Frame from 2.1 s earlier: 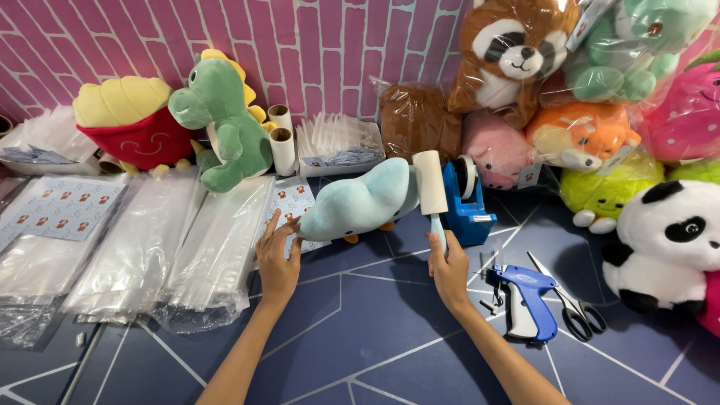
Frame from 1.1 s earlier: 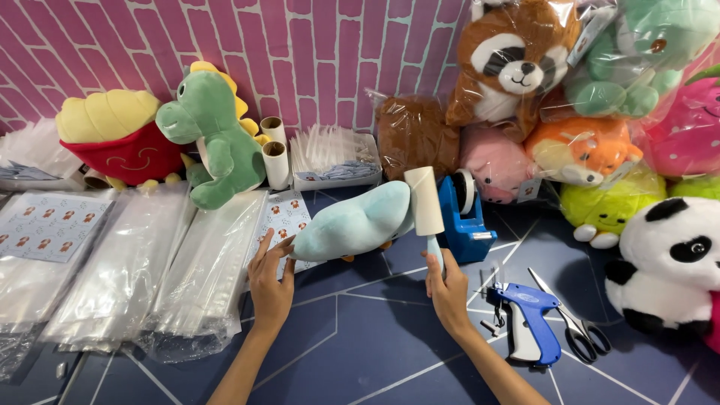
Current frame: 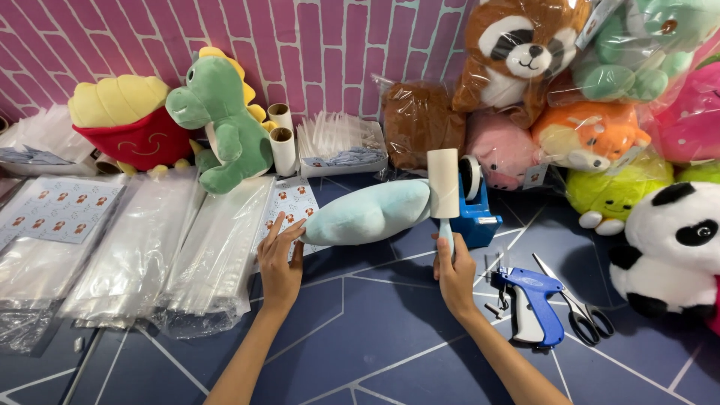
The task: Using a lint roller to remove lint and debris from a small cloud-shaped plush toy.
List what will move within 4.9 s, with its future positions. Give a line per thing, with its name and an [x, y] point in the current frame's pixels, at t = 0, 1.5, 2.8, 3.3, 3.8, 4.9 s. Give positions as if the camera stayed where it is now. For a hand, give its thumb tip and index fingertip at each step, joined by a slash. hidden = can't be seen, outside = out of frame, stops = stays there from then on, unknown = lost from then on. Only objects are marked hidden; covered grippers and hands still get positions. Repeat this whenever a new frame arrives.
lint roller with light blue handle: [443, 192] [448, 191] [437, 194] [411, 203] [420, 202] [429, 197]
right hand: [443, 237]/[431, 240] [446, 235]/[434, 238] [438, 238]/[428, 241] [421, 249]/[420, 247] [426, 250]/[422, 244] [431, 245]/[430, 243]

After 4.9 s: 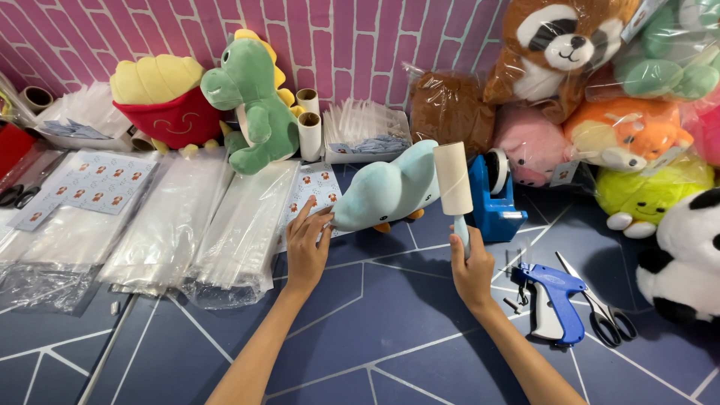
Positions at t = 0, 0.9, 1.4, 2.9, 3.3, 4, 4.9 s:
lint roller with light blue handle: [454, 188] [433, 194] [446, 195] [437, 192] [437, 192] [430, 200] [454, 186]
right hand: [454, 236]/[453, 234] [440, 241]/[444, 239] [444, 243]/[448, 241] [444, 240]/[447, 237] [444, 239]/[447, 236] [439, 246]/[442, 241] [454, 232]/[452, 245]

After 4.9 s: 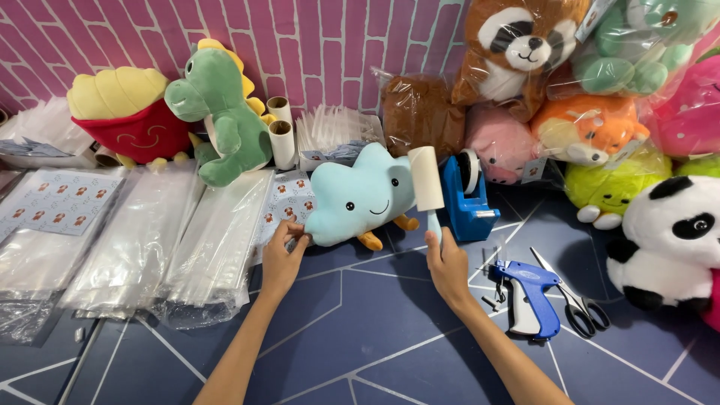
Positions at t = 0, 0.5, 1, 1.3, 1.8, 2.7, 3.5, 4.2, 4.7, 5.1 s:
lint roller with light blue handle: [428, 188] [424, 190] [389, 207] [431, 188] [435, 189] [400, 200] [422, 193] [414, 193] [412, 195] [360, 231]
left hand: [308, 234]/[304, 231] [308, 237]/[304, 234] [299, 232]/[297, 232] [293, 230]/[292, 231] [292, 232]/[291, 231] [322, 234]/[294, 212] [322, 240]/[291, 210] [327, 243]/[303, 212] [313, 233]/[289, 210] [323, 238]/[300, 213]
right hand: [429, 234]/[429, 246] [426, 235]/[433, 246] [406, 248]/[420, 245] [434, 230]/[432, 247] [434, 230]/[434, 249] [414, 243]/[422, 252] [425, 238]/[431, 248] [423, 241]/[425, 244] [421, 243]/[426, 250] [384, 274]/[393, 266]

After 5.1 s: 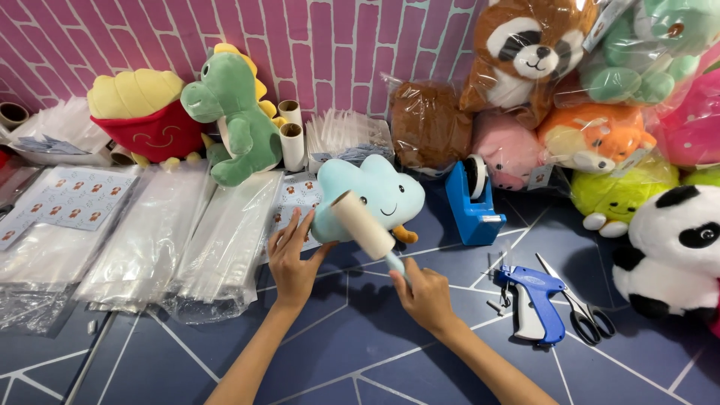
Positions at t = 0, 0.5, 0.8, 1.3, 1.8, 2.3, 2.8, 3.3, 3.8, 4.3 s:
lint roller with light blue handle: [369, 232] [380, 222] [353, 245] [378, 225] [354, 244] [351, 245] [364, 231] [392, 212] [424, 201] [433, 200]
right hand: [391, 274]/[401, 267] [398, 267]/[408, 256] [386, 279]/[393, 268] [395, 268]/[405, 265] [385, 278]/[396, 274] [383, 278]/[391, 271] [390, 271]/[399, 264] [403, 257]/[411, 257] [424, 243]/[418, 258] [437, 240]/[439, 257]

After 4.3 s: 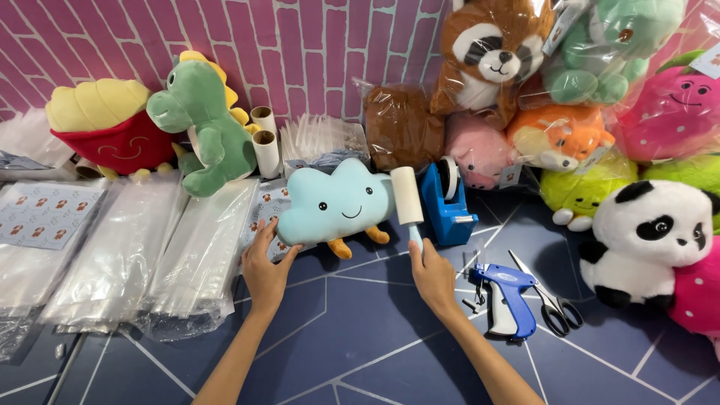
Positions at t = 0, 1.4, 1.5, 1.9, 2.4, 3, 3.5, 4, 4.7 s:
lint roller with light blue handle: [407, 205] [406, 199] [397, 203] [364, 225] [376, 217] [387, 208] [360, 229] [357, 230] [382, 211]
left hand: [300, 246]/[276, 220] [298, 242]/[283, 245] [293, 239]/[278, 239] [296, 238]/[287, 246] stops
right hand: [412, 243]/[415, 260] [411, 239]/[411, 258] [404, 245]/[412, 263] [389, 263]/[401, 264] [390, 258]/[404, 253] [396, 252]/[409, 253] [385, 263]/[396, 259] [383, 266]/[391, 262] [394, 254]/[405, 246]

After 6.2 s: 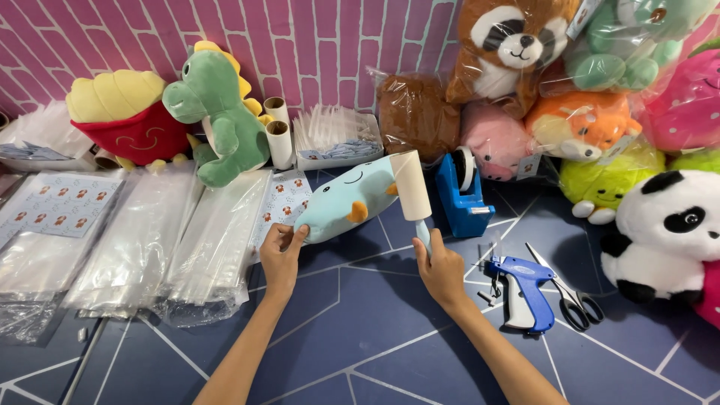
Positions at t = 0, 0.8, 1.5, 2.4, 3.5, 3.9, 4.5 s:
lint roller with light blue handle: [413, 195] [370, 225] [409, 196] [398, 203] [430, 187] stops
left hand: [304, 226]/[297, 240] [305, 226]/[299, 241] [308, 228]/[301, 239] [282, 220]/[278, 231] stops
right hand: [415, 242]/[426, 237] [394, 262]/[403, 254] [416, 242]/[424, 240] [409, 247]/[421, 241] [431, 231]/[432, 239] stops

